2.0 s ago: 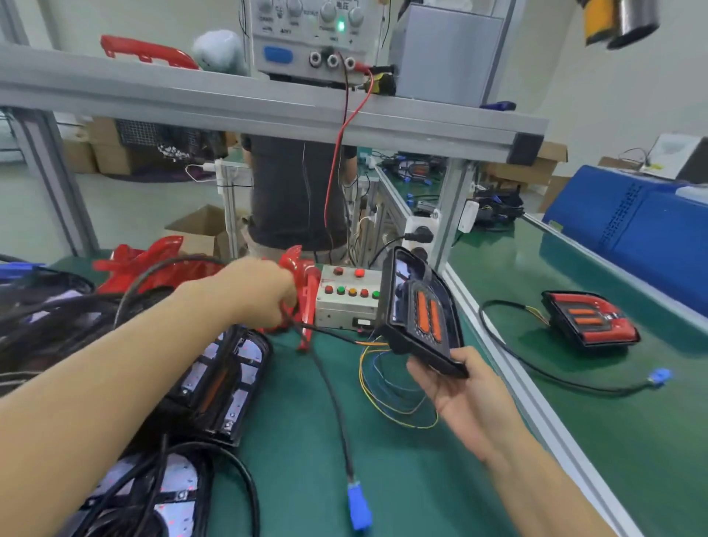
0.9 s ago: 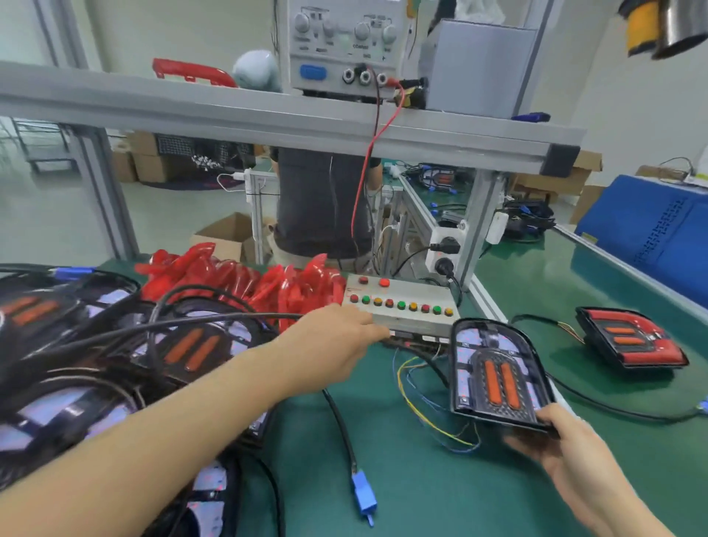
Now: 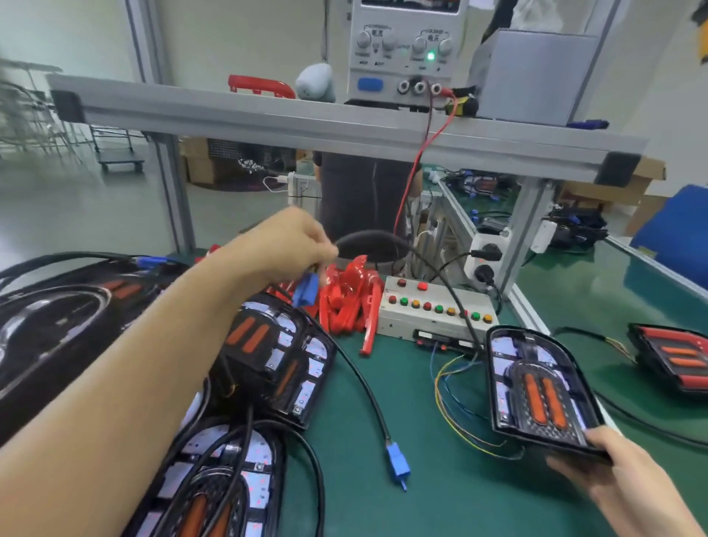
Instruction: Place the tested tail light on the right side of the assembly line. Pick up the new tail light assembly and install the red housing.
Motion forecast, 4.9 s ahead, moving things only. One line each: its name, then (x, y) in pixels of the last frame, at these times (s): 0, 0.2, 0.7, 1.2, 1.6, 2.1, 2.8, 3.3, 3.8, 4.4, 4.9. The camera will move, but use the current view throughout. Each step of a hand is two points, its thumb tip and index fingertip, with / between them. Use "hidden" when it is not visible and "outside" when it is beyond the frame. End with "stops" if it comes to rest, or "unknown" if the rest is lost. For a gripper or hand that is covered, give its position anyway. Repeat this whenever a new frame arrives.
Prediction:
black tail light assembly with cable and blue plug: (542, 392) (572, 393) (507, 414) (572, 420) (511, 424) (491, 404) (509, 412) (509, 412) (503, 397) (501, 388) (504, 370)
curved red housing piece: (373, 313) (373, 313) (373, 313) (373, 313) (373, 313) (373, 313) (418, 276) (571, 331) (505, 383) (464, 374) (475, 365)
left hand: (332, 252)/(323, 268) (287, 312)/(277, 319) (260, 317)/(284, 318) (222, 286)/(247, 297) (368, 289)/(372, 291) (400, 355)/(412, 365) (415, 295)/(403, 299) (477, 319)/(467, 333) (459, 336)/(470, 333) (464, 324)/(473, 326) (469, 316)/(469, 297)
right hand: (575, 431)/(550, 429) (605, 434)/(584, 430) (548, 454)/(515, 428) (611, 468)/(584, 455) (539, 446)/(525, 444) (516, 404)/(505, 423) (511, 374)/(524, 350) (554, 367)/(542, 366) (489, 445)/(500, 407) (458, 431)/(471, 403) (504, 425)/(480, 421)

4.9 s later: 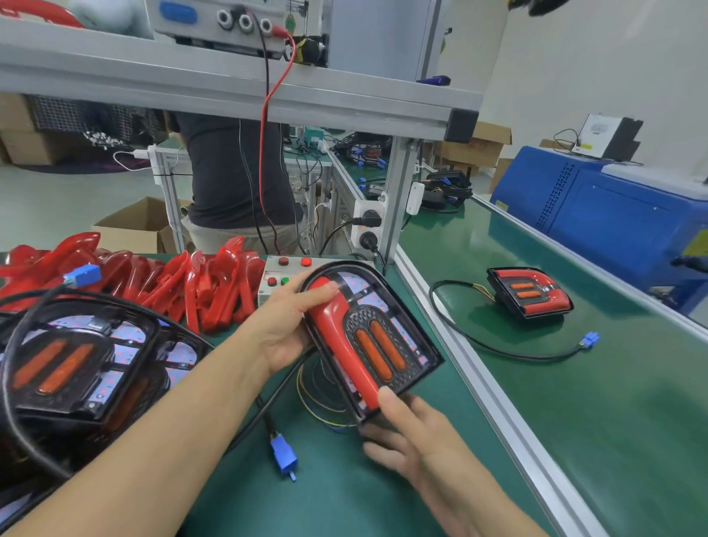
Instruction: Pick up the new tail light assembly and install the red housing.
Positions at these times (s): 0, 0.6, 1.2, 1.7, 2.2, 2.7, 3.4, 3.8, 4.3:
black tail light assembly with cable and blue plug: (372, 341) (363, 356) (380, 381) (390, 379) stops
curved red housing piece: (341, 343) (327, 352) (348, 380) (363, 379) (363, 379) (363, 379) (358, 383) (358, 383) (358, 375)
curved red housing piece: hidden hidden hidden hidden hidden hidden (276, 201) (430, 279) (415, 346)
left hand: (341, 289)/(342, 268) (335, 310)/(340, 297) (266, 247)/(268, 257) (161, 290)/(154, 282) (137, 280)/(124, 267) (116, 275)/(103, 268) (274, 202)/(280, 200) (399, 325)/(410, 313) (337, 344)/(340, 339)
right hand: (375, 397)/(362, 393) (328, 429)/(331, 403) (406, 357)/(399, 349) (416, 359)/(412, 350) (418, 366)/(411, 362) (416, 366)/(403, 365) (399, 324)/(396, 315) (391, 299)/(373, 306) (425, 353)/(426, 353)

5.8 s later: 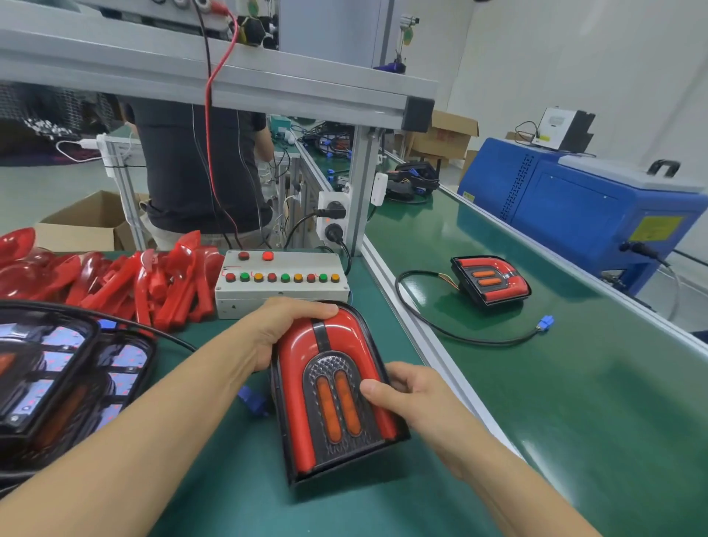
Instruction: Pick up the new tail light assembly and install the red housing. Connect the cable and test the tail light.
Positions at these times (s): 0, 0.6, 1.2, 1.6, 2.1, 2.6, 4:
black tail light assembly with cable and blue plug: (335, 390) (462, 280) (462, 282) (473, 236) (417, 309) (393, 344) (393, 342)
curved red housing piece: (294, 390) (427, 250) (433, 256) (436, 210) (394, 294) (369, 342) (369, 342)
curved red housing piece: (367, 365) (486, 281) (485, 284) (502, 229) (451, 298) (427, 339) (427, 339)
left hand: (342, 318)/(337, 320) (335, 340)/(335, 292) (155, 288)/(157, 296) (160, 299)/(162, 307) (146, 279)/(179, 276) (301, 366)/(294, 379) (323, 344)/(320, 344)
right hand: (355, 385)/(352, 382) (512, 283)/(442, 243) (509, 273)/(449, 241) (533, 225)/(460, 189) (463, 275)/(425, 278) (411, 299)/(407, 294) (412, 299)/(403, 290)

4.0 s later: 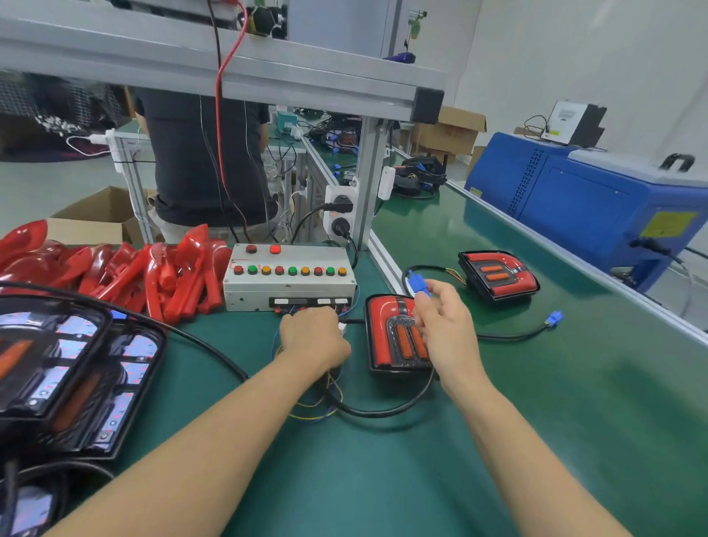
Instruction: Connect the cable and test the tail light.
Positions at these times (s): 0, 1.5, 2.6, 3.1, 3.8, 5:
black tail light assembly with cable and blue plug: (400, 334) (396, 342) (419, 337) (410, 337) (386, 345) (391, 344)
curved red housing piece: (379, 330) (379, 330) (379, 330) (380, 328) (356, 337) (361, 335)
curved red housing piece: (434, 332) (434, 332) (434, 332) (435, 324) (411, 327) (420, 333)
white test connector with coloured wires: (341, 328) (332, 295) (309, 317) (302, 320) (308, 324) hidden
left hand: (330, 337)/(327, 337) (317, 298)/(327, 297) (306, 312)/(312, 317) (287, 316)/(310, 304) (290, 284)/(293, 281) (346, 290)/(337, 261)
right hand: (420, 292)/(411, 283) (364, 301)/(353, 297) (323, 321)/(320, 314) (422, 327)/(424, 346) (393, 331)/(388, 346) (430, 323)/(400, 331)

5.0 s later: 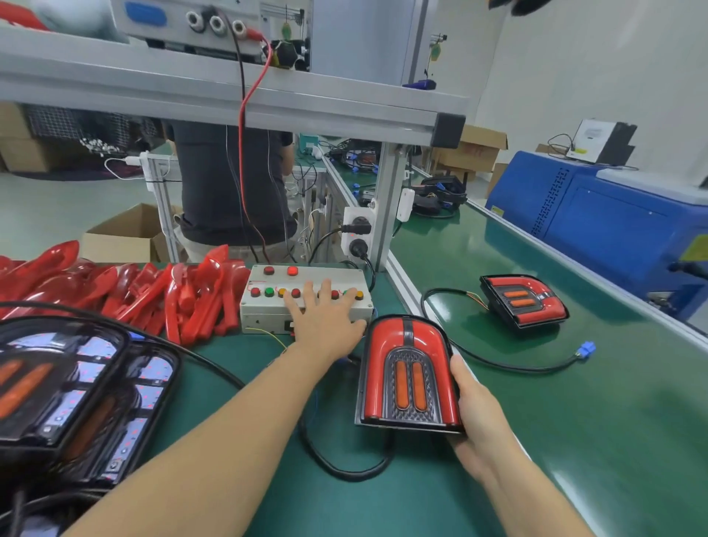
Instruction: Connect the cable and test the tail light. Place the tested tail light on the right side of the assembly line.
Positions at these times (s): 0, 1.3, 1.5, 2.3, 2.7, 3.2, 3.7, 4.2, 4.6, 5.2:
black tail light assembly with cable and blue plug: (408, 374) (409, 371) (413, 373) (416, 374) (429, 374) (444, 380) (474, 391) (452, 372) (459, 369) (633, 350)
curved red housing piece: (377, 365) (375, 360) (378, 362) (381, 363) (395, 363) (414, 334) (422, 347) (428, 360) (425, 358) (597, 328)
curved red housing piece: (440, 368) (448, 368) (450, 370) (455, 371) (461, 369) (481, 388) (481, 388) (484, 359) (504, 347) (675, 351)
white test connector with coloured wires: hidden hidden hidden hidden (335, 359) (337, 326) (274, 309) (328, 383) stops
left hand: (363, 315)/(354, 284) (329, 325)/(347, 286) (338, 321)/(346, 283) (323, 313)/(337, 287) (328, 351)/(335, 355) (333, 322)/(345, 312) (280, 317)/(289, 305) (439, 400)/(412, 346) (413, 423)/(432, 362) (359, 384)/(372, 358)
right hand: (450, 353)/(419, 361) (452, 353)/(424, 352) (451, 351)/(419, 353) (452, 353)/(422, 360) (461, 359)/(443, 373) (344, 335)/(348, 324) (411, 317)/(402, 336) (440, 357)/(486, 348) (446, 379)/(475, 355) (618, 341)/(662, 379)

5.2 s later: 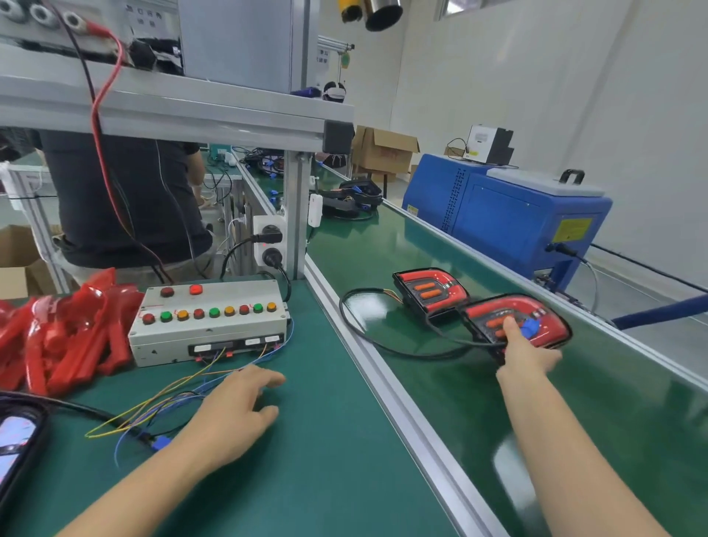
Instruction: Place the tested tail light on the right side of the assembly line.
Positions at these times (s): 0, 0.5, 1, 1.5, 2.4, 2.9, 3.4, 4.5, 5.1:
black tail light assembly with cable and blue plug: (515, 324) (483, 327) (486, 332) (455, 352) hidden hidden hidden hidden hidden
curved red housing piece: (490, 309) (467, 315) (474, 320) hidden hidden hidden hidden hidden hidden
curved red housing piece: (542, 321) (518, 322) (499, 318) hidden hidden hidden hidden hidden hidden
left hand: (276, 401)/(289, 370) (277, 405)/(293, 373) (208, 345)/(226, 333) outside/(2, 302) outside outside/(18, 366) outside unknown
right hand: (505, 318)/(541, 345) (486, 318)/(528, 339) (489, 315)/(530, 316) (360, 339)/(372, 338) outside unknown

